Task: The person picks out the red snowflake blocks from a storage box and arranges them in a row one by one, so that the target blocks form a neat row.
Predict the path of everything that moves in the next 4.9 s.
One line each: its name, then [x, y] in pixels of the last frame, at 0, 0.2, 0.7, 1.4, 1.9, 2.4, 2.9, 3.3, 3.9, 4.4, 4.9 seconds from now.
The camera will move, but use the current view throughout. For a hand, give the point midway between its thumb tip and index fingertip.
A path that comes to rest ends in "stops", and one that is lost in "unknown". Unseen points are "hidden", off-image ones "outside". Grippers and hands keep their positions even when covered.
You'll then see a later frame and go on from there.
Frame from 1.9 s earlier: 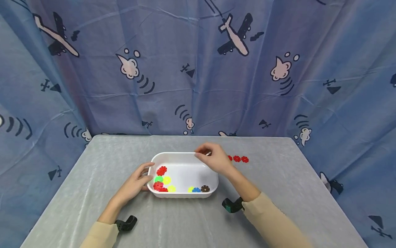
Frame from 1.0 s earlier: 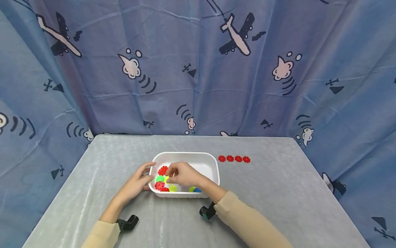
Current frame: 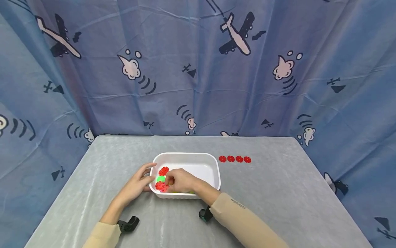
red snowflake block: [165, 188] [165, 187] [166, 185] [181, 176] [206, 166] [232, 159] [250, 156] [256, 159] stops
right hand: [174, 188] [175, 187] [175, 183] [189, 174] [214, 165] [240, 157] [259, 153] [263, 156] [264, 157] [260, 150] [235, 153]

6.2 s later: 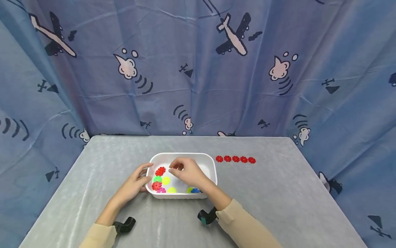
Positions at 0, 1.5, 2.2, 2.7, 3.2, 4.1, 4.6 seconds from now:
red snowflake block: [157, 186] [157, 186] [157, 186] [158, 183] [168, 171] [218, 158] [244, 157]
right hand: [177, 169] [165, 183] [166, 184] [169, 179] [178, 169] [228, 157] [253, 155]

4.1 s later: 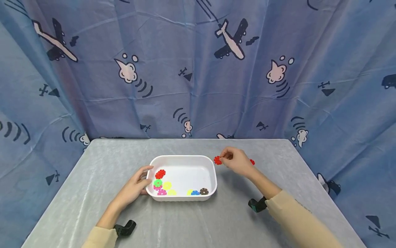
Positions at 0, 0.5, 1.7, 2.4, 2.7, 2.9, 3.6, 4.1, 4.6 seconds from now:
red snowflake block: [218, 160] [243, 159] [259, 162] stops
right hand: [227, 159] [252, 157] [268, 161] [248, 151] [231, 153] [219, 155] [186, 162] [173, 165] [170, 172]

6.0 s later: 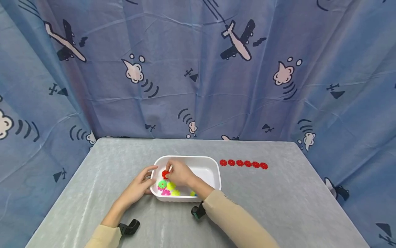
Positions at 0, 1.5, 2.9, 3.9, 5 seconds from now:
red snowflake block: [166, 174] [222, 168] [274, 158] [272, 167] [272, 167]
right hand: [175, 173] [230, 167] [283, 155] [282, 163] [242, 147]

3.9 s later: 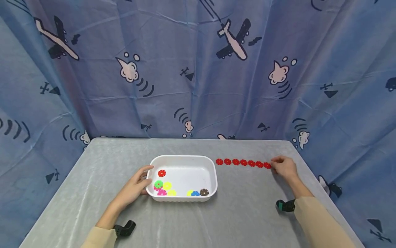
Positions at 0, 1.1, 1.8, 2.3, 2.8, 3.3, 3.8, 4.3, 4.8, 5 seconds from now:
right hand: [278, 161] [238, 146] [199, 155] [182, 162] [172, 167] [171, 172] [170, 175] [170, 176] [173, 173] [176, 173]

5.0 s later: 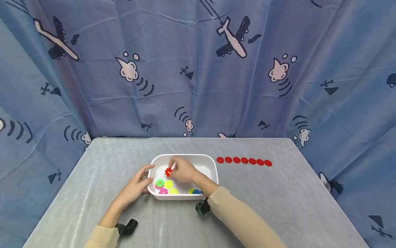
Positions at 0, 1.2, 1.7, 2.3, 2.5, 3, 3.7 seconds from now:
red snowflake block: [169, 172] [211, 166] [236, 161] [264, 151] [272, 152] [276, 159] [276, 163]
right hand: [177, 171] [220, 165] [244, 160] [272, 150] [280, 150] [285, 157] [285, 161]

